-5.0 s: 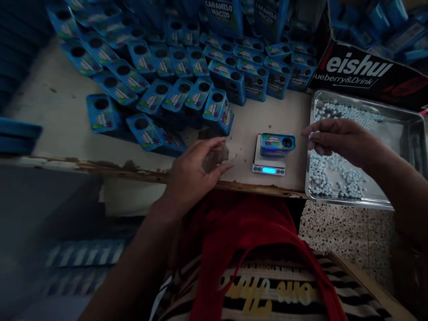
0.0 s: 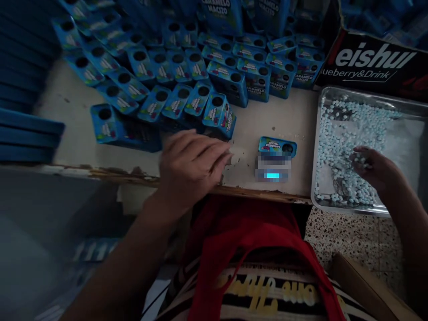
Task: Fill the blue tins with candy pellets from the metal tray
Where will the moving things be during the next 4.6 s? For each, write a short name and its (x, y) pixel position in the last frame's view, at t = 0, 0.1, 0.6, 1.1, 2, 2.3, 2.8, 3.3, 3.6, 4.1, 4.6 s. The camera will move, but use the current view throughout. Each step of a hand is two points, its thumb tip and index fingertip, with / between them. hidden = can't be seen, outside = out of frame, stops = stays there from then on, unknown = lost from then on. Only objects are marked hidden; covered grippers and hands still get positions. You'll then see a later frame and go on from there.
left hand: (228, 156)/(233, 148) (239, 158)/(239, 140) (263, 160)/(262, 138) (243, 156)/(243, 140) (249, 161)/(247, 141) (247, 165)/(241, 143) (266, 161)/(261, 131) (262, 161)/(256, 132) (248, 159)/(243, 134) (268, 160)/(267, 123) (269, 161)/(262, 129)
right hand: (353, 152)/(348, 157) (355, 154)/(354, 156) (318, 146)/(324, 145) (283, 150)/(278, 153) (347, 156)/(350, 150) (309, 132)/(310, 131) (271, 147)/(285, 146) (328, 72)/(322, 98) (276, 81)/(285, 72) (281, 84)/(289, 78) (289, 109)/(288, 105)

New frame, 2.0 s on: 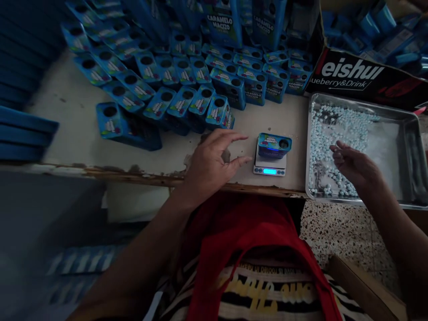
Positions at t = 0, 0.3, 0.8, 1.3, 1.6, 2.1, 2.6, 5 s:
left hand: (248, 156)/(246, 138) (246, 160)/(240, 140) (263, 156)/(258, 129) (259, 156)/(254, 129) (246, 155)/(242, 133) (265, 155)/(264, 121) (265, 156)/(259, 127) unknown
right hand: (334, 150)/(337, 146) (301, 125)/(302, 126) (269, 139)/(281, 141) (314, 79)/(310, 101) (271, 87)/(278, 79) (275, 90)/(281, 84) (283, 109)/(282, 106) (336, 160)/(342, 160)

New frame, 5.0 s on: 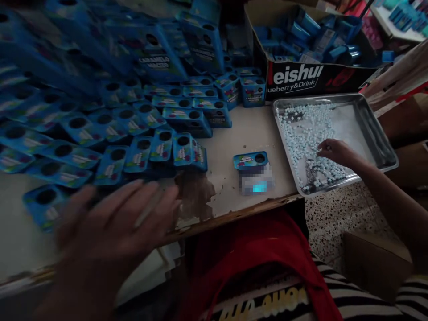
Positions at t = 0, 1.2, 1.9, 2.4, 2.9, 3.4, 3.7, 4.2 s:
blue candy tin: (251, 163) (251, 163) (251, 163) (251, 163) (251, 163) (251, 163) (262, 162) (255, 149)
right hand: (314, 151)/(319, 149) (308, 151)/(312, 150) (260, 163)/(254, 158) unknown

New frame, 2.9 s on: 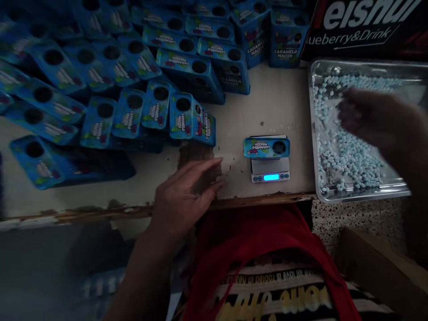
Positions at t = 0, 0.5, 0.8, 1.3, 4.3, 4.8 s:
blue candy tin: (266, 148) (266, 148) (284, 152) (279, 133) (270, 155) (270, 155)
left hand: (222, 175)/(221, 159) (259, 165)/(236, 129) (276, 155)/(282, 142) (262, 142)/(284, 127) unknown
right hand: (327, 105)/(325, 119) (333, 119)/(331, 122) (344, 123)/(329, 122) (303, 129)/(297, 129) (336, 183)/(339, 152) (347, 131)/(353, 139)

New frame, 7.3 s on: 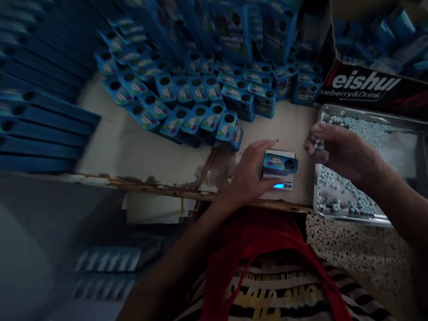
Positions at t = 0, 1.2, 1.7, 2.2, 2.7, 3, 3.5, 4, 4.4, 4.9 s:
blue candy tin: (280, 164) (13, 101) (100, 110) (100, 110) (100, 110) (100, 110) hidden hidden hidden hidden
blue candy tin: (263, 100) hidden (282, 163) (284, 163) (284, 163) (284, 163) (285, 164) (324, 143) (322, 147) (269, 163)
left hand: (283, 177)/(275, 144) (65, 74)/(63, 82) unknown

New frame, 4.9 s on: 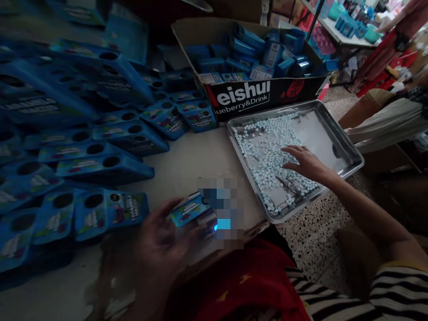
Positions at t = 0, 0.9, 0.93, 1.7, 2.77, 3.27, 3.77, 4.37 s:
blue candy tin: (192, 212) (206, 199) (206, 199) (203, 202) (229, 183) (203, 207) (198, 209) (198, 209)
handful of pale blue candy pellets: hidden hidden hidden hidden (252, 180) (244, 182) (222, 186) (210, 192)
left hand: (196, 223)/(170, 202) (150, 277)/(120, 267) (153, 276)/(123, 265) (213, 211)/(188, 199) (219, 191)/(221, 177) (215, 210)/(193, 194) (136, 262)/(109, 256) (130, 264)/(87, 269)
right hand: (281, 168)/(280, 154) (279, 154)/(284, 156) (278, 155)/(283, 156) (262, 150)/(260, 157) (243, 172)/(243, 170) (231, 178)/(237, 179) (202, 187)/(218, 182) (198, 203)/(202, 191)

